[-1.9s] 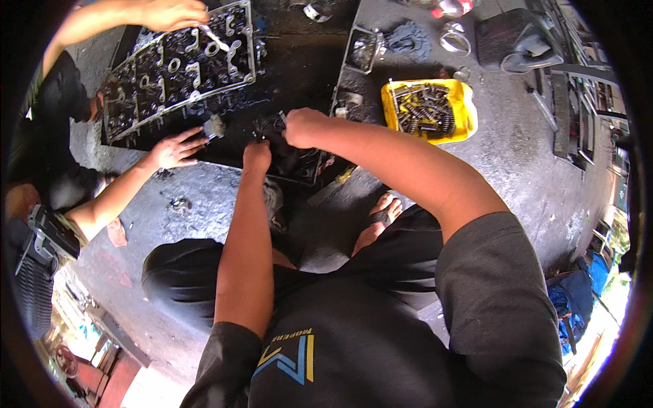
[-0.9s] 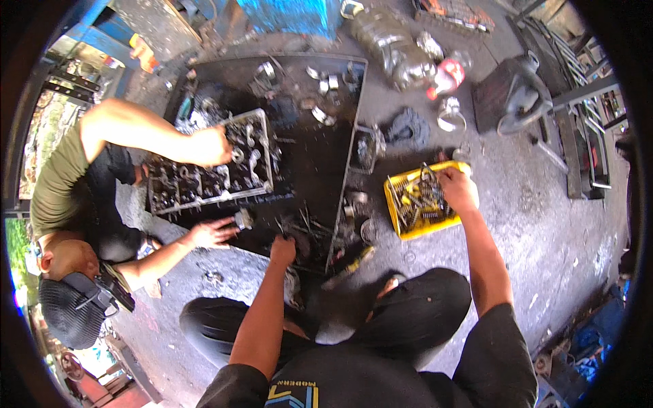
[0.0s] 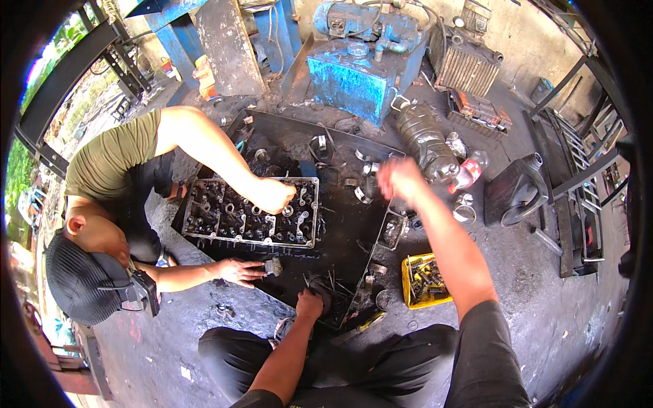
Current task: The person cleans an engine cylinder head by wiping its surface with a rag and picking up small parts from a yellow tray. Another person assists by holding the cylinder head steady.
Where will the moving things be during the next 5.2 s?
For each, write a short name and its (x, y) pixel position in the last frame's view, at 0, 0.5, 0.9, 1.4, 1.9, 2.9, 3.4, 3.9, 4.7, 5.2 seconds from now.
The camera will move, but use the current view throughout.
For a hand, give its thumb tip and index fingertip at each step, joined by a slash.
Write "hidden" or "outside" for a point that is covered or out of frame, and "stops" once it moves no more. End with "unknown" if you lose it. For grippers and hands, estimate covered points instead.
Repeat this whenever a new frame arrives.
handful of thin metal valves: (382, 182) (405, 216) hidden hidden hidden hidden (340, 260) (317, 267) hidden hidden
left hand: (317, 294)/(308, 292) (318, 294)/(308, 291) (316, 294)/(306, 292) (310, 295)/(301, 291) (310, 294)/(304, 293) (305, 291)/(305, 291) (294, 271)/(306, 283) (311, 275)/(306, 272) (296, 283)/(292, 280) (295, 283)/(294, 283)
right hand: (385, 172)/(381, 177) (408, 204)/(405, 206) (465, 243)/(465, 242) (434, 266)/(430, 259) (433, 282)/(434, 276) (428, 275)/(433, 272) (354, 285)/(359, 284) (320, 275)/(326, 267) (309, 305)/(303, 286) (326, 278)/(319, 265)

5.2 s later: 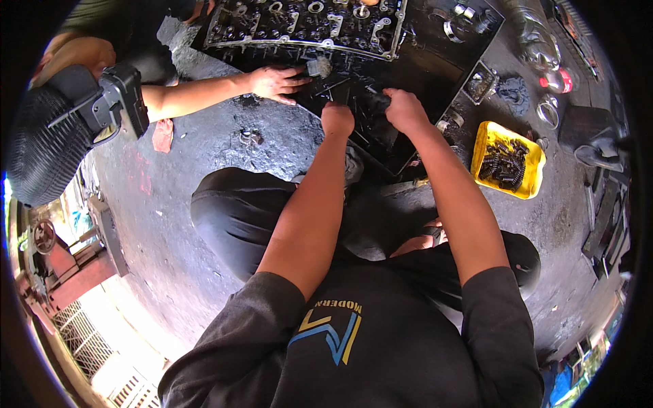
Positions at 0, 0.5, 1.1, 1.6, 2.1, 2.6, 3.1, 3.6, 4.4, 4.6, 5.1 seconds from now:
dark purple-grey rag: (380, 114) (424, 93) (421, 89) (397, 91) (398, 87) (409, 80) (395, 102) (406, 94) (411, 96) (414, 101) (389, 105)
bunch of metal engine valves: (335, 92) (342, 92) (352, 93) (358, 89) (361, 89) (364, 89) (360, 89) (358, 93) (348, 87) (352, 89) (360, 100)
left hand: (345, 110)/(343, 110) (337, 101)/(321, 84) (356, 111)/(349, 99) (373, 99)/(381, 96) (381, 97)/(393, 97) (377, 91)/(391, 90) (380, 94)/(388, 94) (357, 102)/(362, 101) (361, 97)/(348, 98) (361, 100)/(352, 102) (359, 109)/(357, 109)
right hand: (392, 109)/(385, 91) (434, 81)/(423, 65) (418, 112)/(419, 88) (395, 111)/(407, 81) (394, 85)/(408, 83) (417, 71)/(411, 76) (389, 99)/(409, 86) (410, 106)/(420, 95) (406, 114)/(418, 94) (411, 126)/(411, 104) (391, 92)/(381, 97)

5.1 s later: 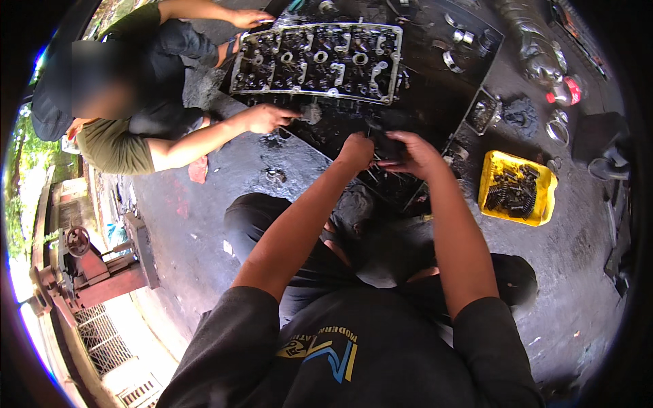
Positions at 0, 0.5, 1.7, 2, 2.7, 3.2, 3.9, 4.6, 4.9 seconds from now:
yellow plastic tray of springs: (517, 188) (517, 188) (517, 188) (517, 188) (517, 188) (517, 188) (517, 188) (518, 220) (519, 220)
dark purple-grey rag: (390, 148) (410, 130) (395, 135) (391, 132) (385, 132) (400, 155) stops
bunch of metal engine valves: (369, 141) (388, 139) (369, 110) (356, 109) (355, 111) (381, 118) (385, 124) (426, 139) (457, 155)
left hand: (369, 150)/(367, 149) (397, 146)/(390, 154) (378, 111)/(391, 115) (365, 107)/(379, 107) (353, 103)/(371, 103) (384, 134)/(385, 133) (386, 134)/(389, 138) (425, 149)/(426, 148) (454, 163)/(453, 163)
right hand: (393, 133)/(386, 138) (406, 118)/(405, 121) (398, 123)/(390, 125) (399, 119)/(388, 118) (378, 123)/(372, 126) (392, 141)/(396, 131) (437, 133)/(435, 126) (497, 201)/(499, 196) (493, 153)/(486, 128)

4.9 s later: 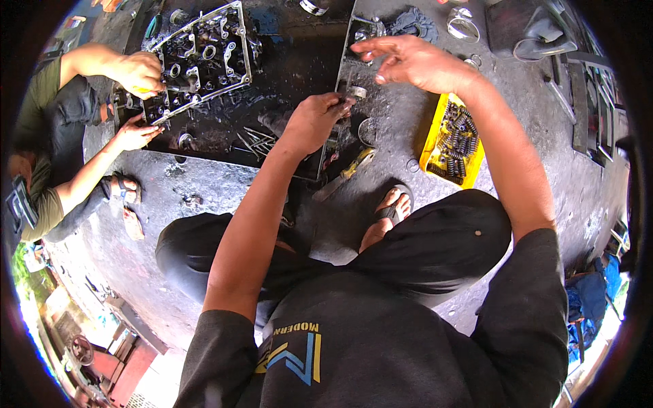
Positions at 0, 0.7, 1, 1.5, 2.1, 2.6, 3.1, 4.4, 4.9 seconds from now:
dark purple-grey rag: (276, 122) (276, 122) (276, 122) (276, 122) (276, 122) (259, 112) (277, 105) (243, 102) (247, 81)
bunch of metal engine valves: (345, 97) (360, 88) (406, 73) (406, 78) (402, 79) stops
bunch of metal engine valves: hidden hidden hidden hidden hidden (242, 136) (257, 124) hidden (263, 99)
left hand: (345, 108)/(347, 107) (355, 100)/(356, 92) (307, 93)/(302, 86) (282, 105)/(278, 101) (259, 140)/(259, 134) (261, 140)/(260, 135) (260, 125)/(262, 126) (262, 118)/(266, 117) (251, 111)/(258, 104)
right hand: (382, 77)/(362, 54) (374, 77)/(372, 70) (411, 65)/(409, 61) (425, 73)/(417, 66) (380, 75)/(358, 63) (291, 115)/(280, 93) (290, 105)/(299, 84) (283, 110)/(259, 80) (271, 85)/(272, 72)

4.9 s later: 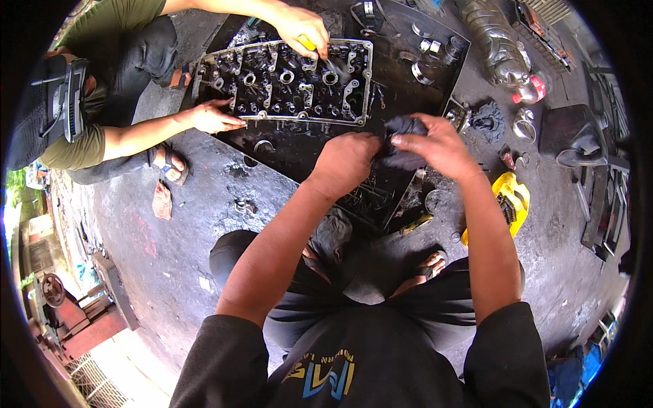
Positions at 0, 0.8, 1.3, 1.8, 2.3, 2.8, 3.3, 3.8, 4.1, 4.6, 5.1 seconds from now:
dark purple-grey rag: (405, 142) (402, 119) (369, 128) (357, 152) (378, 165) (376, 167) (391, 188) (391, 188) (391, 188) (391, 188) (376, 183)
bunch of metal engine valves: (380, 149) (378, 133) (370, 124) (362, 116) (345, 126) (343, 130) (404, 127) (470, 159) (461, 162) (466, 163) (465, 165)
left hand: (366, 155)/(373, 151) (377, 127)/(386, 122) (350, 111)/(377, 108) (353, 105)/(366, 110) (337, 107)/(337, 103) (333, 108)/(337, 107) (395, 114)/(403, 111) (408, 186)/(403, 182) (367, 192)/(360, 185) (322, 168)/(317, 166) (338, 150)/(331, 154)
right hand: (399, 144)/(398, 131) (420, 100)/(404, 101) (372, 121)/(371, 124) (357, 159)/(365, 154) (379, 174)/(390, 164) (372, 180)/(387, 161) (414, 149)/(414, 154) (485, 166)/(486, 161) (476, 169)/(475, 165) (488, 171)/(490, 163) (388, 185)/(380, 163)

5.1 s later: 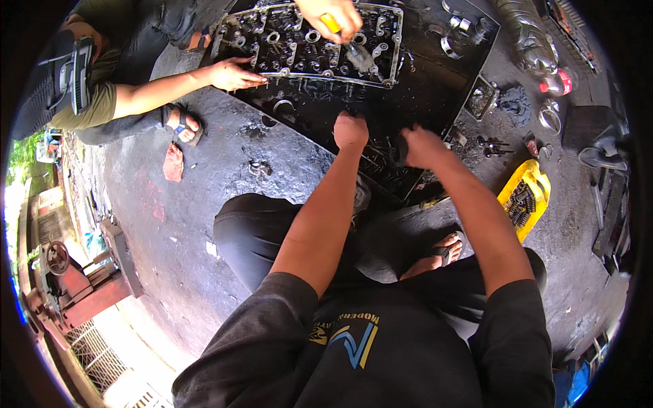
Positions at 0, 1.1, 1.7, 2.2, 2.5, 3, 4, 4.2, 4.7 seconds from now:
dark purple-grey rag: (400, 150) (414, 111) (411, 100) (390, 96) (391, 111) (379, 99) (407, 147) stops
bunch of metal engine valves: (349, 113) (391, 95) (387, 94) (365, 80) (371, 89) (362, 91) (507, 150) (502, 171) hidden
left hand: (361, 116)/(353, 120) (397, 113)/(395, 107) (389, 100)/(389, 98) (364, 78)/(381, 86) (372, 84)/(389, 89) (355, 75)/(364, 85) (381, 121)/(374, 126) (352, 124)/(348, 126) (376, 152)/(376, 148)
right hand: (411, 155)/(404, 132) (406, 93)/(400, 94) (419, 79)/(403, 83) (400, 82)/(389, 83) (389, 92)/(386, 97) (386, 114)/(391, 103) (508, 148)/(514, 152) (512, 170)/(516, 173) (501, 158)/(499, 148)

